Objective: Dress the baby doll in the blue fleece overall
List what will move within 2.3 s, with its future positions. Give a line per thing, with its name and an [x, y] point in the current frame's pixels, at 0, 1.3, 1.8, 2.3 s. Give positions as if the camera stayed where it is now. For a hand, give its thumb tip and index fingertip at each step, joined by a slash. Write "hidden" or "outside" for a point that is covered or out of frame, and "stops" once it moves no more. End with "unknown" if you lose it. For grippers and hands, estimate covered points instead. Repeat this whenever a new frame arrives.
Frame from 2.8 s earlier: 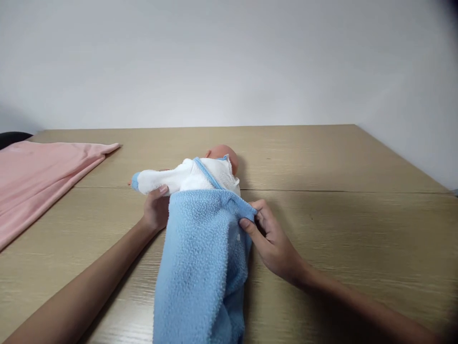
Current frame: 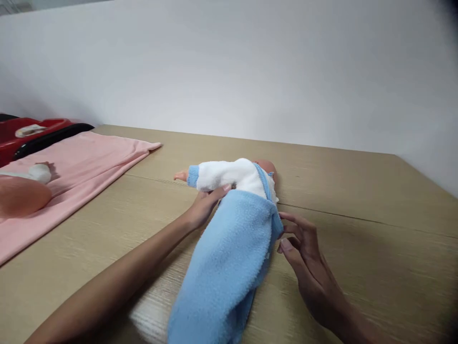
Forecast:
baby doll in blue fleece overall: [235, 226] [294, 263] [291, 271] [296, 299]
left hand: [232, 184]/[232, 177] [252, 217]/[244, 207] [252, 216]/[240, 214] [268, 259]/[248, 235]

